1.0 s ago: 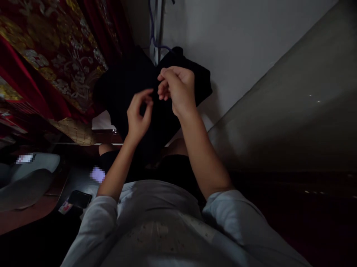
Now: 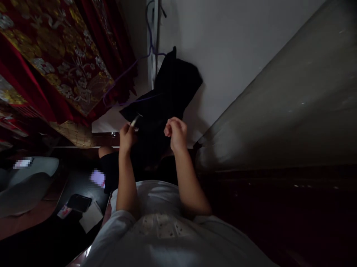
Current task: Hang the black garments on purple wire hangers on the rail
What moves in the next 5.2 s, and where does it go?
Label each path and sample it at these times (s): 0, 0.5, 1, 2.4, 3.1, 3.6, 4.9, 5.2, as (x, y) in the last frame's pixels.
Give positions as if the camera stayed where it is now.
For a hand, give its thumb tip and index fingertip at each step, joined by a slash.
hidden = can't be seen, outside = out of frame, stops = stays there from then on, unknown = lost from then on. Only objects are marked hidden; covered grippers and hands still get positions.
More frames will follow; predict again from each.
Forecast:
black zip-up garment: (159, 111) (154, 135) (165, 127) (148, 121) (169, 93) (161, 106) hidden (156, 110)
purple wire hanger: (151, 56) (151, 56) (151, 56) (157, 55) (152, 43) (149, 52) hidden (181, 47)
left hand: (135, 126)/(135, 129) (152, 123)/(154, 124) (151, 144)/(151, 141) (125, 76)/(134, 67) (124, 65)/(124, 60) (128, 74)/(132, 68) unknown
right hand: (168, 121)/(168, 126) (146, 138)/(149, 127) (165, 91)/(163, 89) (175, 89)/(174, 85) unknown

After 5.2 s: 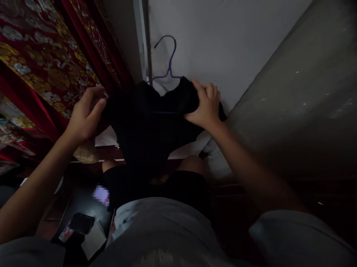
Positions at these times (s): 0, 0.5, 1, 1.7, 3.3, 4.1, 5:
black zip-up garment: (153, 126) (153, 125) (144, 120) (146, 123) (151, 128) (156, 118) (146, 156)
purple wire hanger: (169, 74) (154, 77) (152, 82) stops
left hand: (106, 100)/(110, 92) (144, 136)/(145, 128) (149, 152)/(154, 148) (155, 156)/(151, 149) (150, 102)/(151, 101) (119, 129)/(126, 135) (137, 131)/(146, 134)
right hand: (180, 111)/(190, 83) (179, 112)/(183, 81) (155, 139)/(159, 151) (154, 147)/(158, 158) (155, 97)/(157, 106) (150, 130)/(151, 136) (146, 143)/(149, 142)

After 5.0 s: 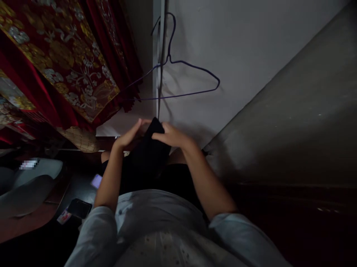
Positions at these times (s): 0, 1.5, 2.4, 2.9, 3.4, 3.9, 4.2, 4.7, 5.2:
black zip-up garment: (150, 148) (168, 118) (160, 115) (167, 117) (172, 99) (133, 149) (138, 137) (153, 113) (163, 122)
purple wire hanger: (168, 67) (172, 57) (159, 62) (166, 57) (153, 79) (131, 114) (124, 101) (150, 48) (159, 63)
left hand: (143, 121)/(151, 126) (141, 86)/(143, 85) (120, 84)/(120, 85) (116, 106)/(117, 104) (127, 87)/(130, 79) (141, 128)/(142, 128) (124, 102)/(125, 112) (135, 103)/(136, 94) (155, 138)/(153, 136)
right hand: (150, 136)/(153, 135) (226, 89)/(256, 63) unknown

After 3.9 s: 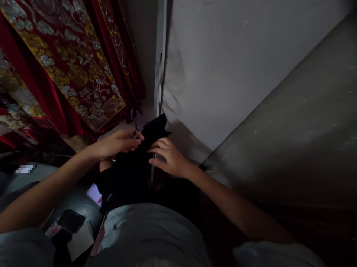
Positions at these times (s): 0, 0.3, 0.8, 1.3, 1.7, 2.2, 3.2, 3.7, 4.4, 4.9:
black zip-up garment: (134, 159) (139, 149) (155, 127) (163, 135) (154, 127) (154, 128) (162, 132) (149, 124) (156, 152) (150, 154)
purple wire hanger: (137, 130) (130, 117) (155, 76) (162, 86) (161, 91) stops
left hand: (143, 140)/(144, 140) (129, 117)/(129, 125) (139, 117)/(140, 109) (155, 149)/(153, 148) (162, 154)/(157, 146) (158, 156)/(158, 155) (161, 116)/(158, 107) unknown
right hand: (148, 164)/(147, 158) (178, 133)/(177, 124) (209, 74)/(204, 86) (222, 108)/(219, 110) (163, 154)/(164, 154) (159, 155)/(160, 158) (165, 99)/(169, 108) (160, 126)/(164, 132) (164, 145)/(165, 148) (152, 153)/(152, 156)

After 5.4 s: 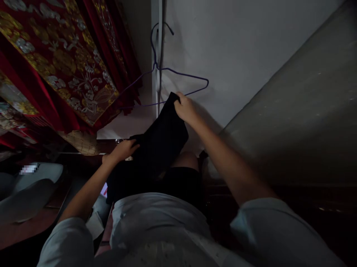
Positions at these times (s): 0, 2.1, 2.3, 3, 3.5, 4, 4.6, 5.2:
black zip-up garment: (162, 141) (164, 116) (162, 114) (147, 151) (141, 138) (156, 120) (144, 120) (152, 117)
purple wire hanger: (156, 74) (154, 69) (150, 67) (137, 107) (159, 91) (160, 61) (164, 68) (164, 68)
left hand: (140, 145)/(136, 147) (126, 89)/(131, 88) (125, 86)/(127, 84) (149, 111)/(145, 115) (131, 105)/(133, 100) (129, 124)/(126, 123) (122, 141)/(115, 140) (161, 151)/(161, 147)
right hand: (176, 99)/(173, 100) (215, 86)/(193, 101) (233, 75)/(204, 87) (171, 132)/(167, 114) (175, 118)/(183, 94) (181, 101)/(195, 69) (155, 141)/(156, 145) (161, 142)/(164, 150)

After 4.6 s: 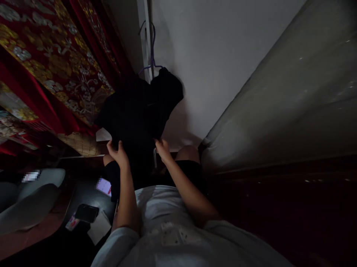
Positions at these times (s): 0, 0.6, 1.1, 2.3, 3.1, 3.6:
black zip-up garment: (141, 119) (149, 115) (149, 114) (149, 111) (154, 119) (157, 112)
left hand: (121, 141)/(115, 140) (159, 146)/(159, 143) (157, 145)/(157, 152) (159, 148)/(160, 149) (158, 83)/(159, 86) (109, 128)/(112, 132)
right hand: (153, 139)/(154, 142) (159, 138)/(163, 146) (156, 141)/(163, 152) (160, 127)/(160, 133) (157, 91)/(160, 101) (151, 134)/(153, 141)

